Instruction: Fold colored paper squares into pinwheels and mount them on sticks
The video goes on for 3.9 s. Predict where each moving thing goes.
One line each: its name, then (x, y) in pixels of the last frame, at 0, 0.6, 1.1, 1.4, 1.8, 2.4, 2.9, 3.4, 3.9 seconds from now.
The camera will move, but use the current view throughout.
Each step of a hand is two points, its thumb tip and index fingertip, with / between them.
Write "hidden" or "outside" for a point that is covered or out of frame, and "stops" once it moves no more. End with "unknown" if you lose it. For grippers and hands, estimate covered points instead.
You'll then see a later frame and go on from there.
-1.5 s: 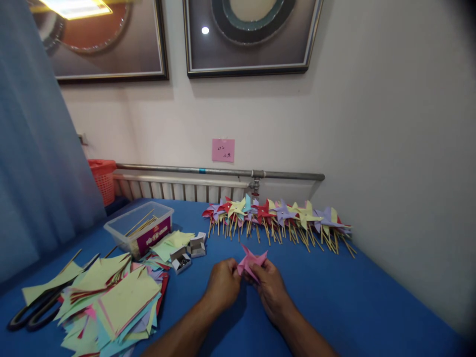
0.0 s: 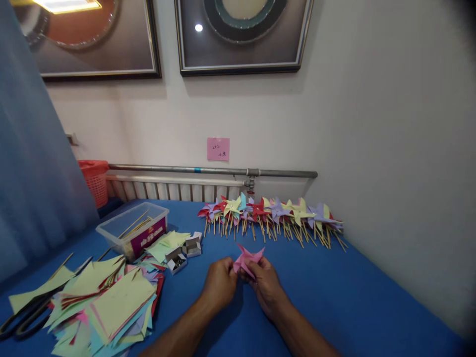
pink paper pinwheel on a stick: (247, 261) (247, 260) (230, 240) (234, 239) (239, 236) (234, 238) (239, 234) (240, 238) (243, 241)
left hand: (235, 266)/(237, 276) (239, 271)/(236, 278) (234, 252)/(224, 263) (237, 252)/(228, 264) (231, 250)/(229, 255) (228, 251)/(224, 260) (237, 255)/(232, 262) (237, 258)/(232, 265) (232, 261)/(230, 267)
right hand: (243, 257)/(245, 258) (243, 257)/(246, 257) (235, 262)/(238, 268) (228, 276)/(231, 280) (231, 271)/(234, 277) (229, 274)/(232, 280) (231, 269)/(233, 277) (250, 248)/(247, 253) (247, 257)/(250, 258)

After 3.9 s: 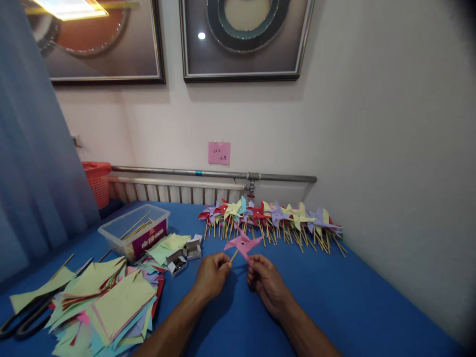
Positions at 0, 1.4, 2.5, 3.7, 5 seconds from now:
pink paper pinwheel on a stick: (243, 244) (247, 251) (234, 236) (244, 245) (235, 237)
left hand: (232, 263)/(230, 269) (234, 270)/(232, 274) (238, 258)/(230, 263) (241, 270)/(235, 273) (234, 254)/(229, 256)
right hand: (247, 260)/(250, 261) (266, 243)/(262, 249) (254, 253)/(254, 246) (252, 252)/(254, 259) (231, 280)/(234, 288)

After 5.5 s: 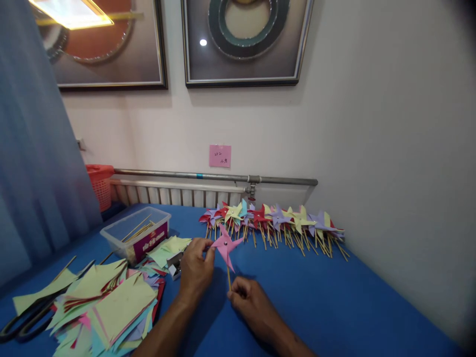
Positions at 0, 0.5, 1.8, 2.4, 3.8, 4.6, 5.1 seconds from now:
pink paper pinwheel on a stick: (225, 244) (233, 238) (239, 238) (289, 230) (339, 227) (346, 231) (346, 231)
left hand: (211, 247)/(215, 248) (223, 255)/(221, 254) (242, 268)/(235, 275) (246, 274)/(237, 280) (244, 286)/(239, 293) (238, 279)/(237, 289) (224, 274)/(224, 275)
right hand: (230, 293)/(234, 300) (233, 287)/(236, 293) (236, 279)/(239, 286) (293, 260)/(290, 266) (344, 251)/(343, 255) (278, 267)/(280, 279) (225, 275)/(230, 293)

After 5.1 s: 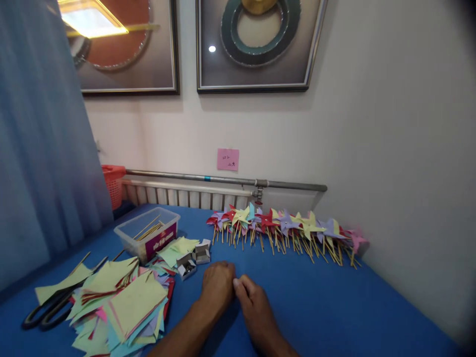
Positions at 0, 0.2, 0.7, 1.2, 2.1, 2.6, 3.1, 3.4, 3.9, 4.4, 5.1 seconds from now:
pale yellow paper square: (137, 300) (137, 300) (137, 300) (137, 300) (135, 295) (114, 300) (223, 251) (255, 259) (244, 275) (244, 275) (250, 278)
left hand: (232, 277)/(233, 278) (226, 268)/(227, 270) (207, 249)/(205, 249) (155, 298)/(157, 295) (135, 310)/(139, 312) (105, 307)/(108, 303) (220, 251)/(223, 259) (249, 273)/(254, 279) (238, 258)/(235, 261) (239, 256)/(233, 257) (234, 263)/(244, 267)
right hand: (234, 277)/(240, 296) (233, 277)/(241, 295) (230, 280)/(238, 299) (229, 278)/(238, 296) (229, 280)/(238, 297) (229, 280)/(238, 297) (245, 264)/(235, 262) (254, 260)/(250, 265) (244, 265)/(237, 261) (242, 267)/(239, 263) (246, 264)/(240, 267)

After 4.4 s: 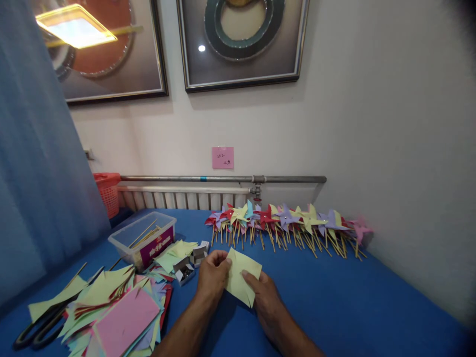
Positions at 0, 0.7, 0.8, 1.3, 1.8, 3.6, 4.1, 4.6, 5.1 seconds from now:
pale yellow paper square: (242, 277) (249, 279) (249, 280) (249, 281) (248, 273) (262, 267) (262, 265) (256, 269) (258, 271)
left hand: (236, 257)/(231, 258) (231, 265)/(242, 268) (232, 264)/(241, 269) (235, 266)/(238, 272) (232, 260)/(238, 263) (243, 268)/(241, 279) (244, 273)/(252, 278) (228, 268)/(239, 254) (226, 272)/(243, 260)

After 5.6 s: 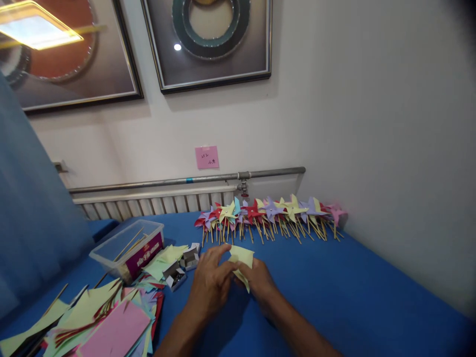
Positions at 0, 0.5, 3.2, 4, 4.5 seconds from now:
pale yellow paper square: (242, 265) (238, 268) (225, 274) stops
left hand: (225, 269)/(236, 267) (225, 275)/(233, 276) (228, 266)/(222, 270) (229, 264)/(221, 272) unknown
right hand: (233, 260)/(233, 258) (233, 266)/(227, 260) (227, 269)/(226, 254) (230, 265)/(236, 245) (229, 267)/(234, 243)

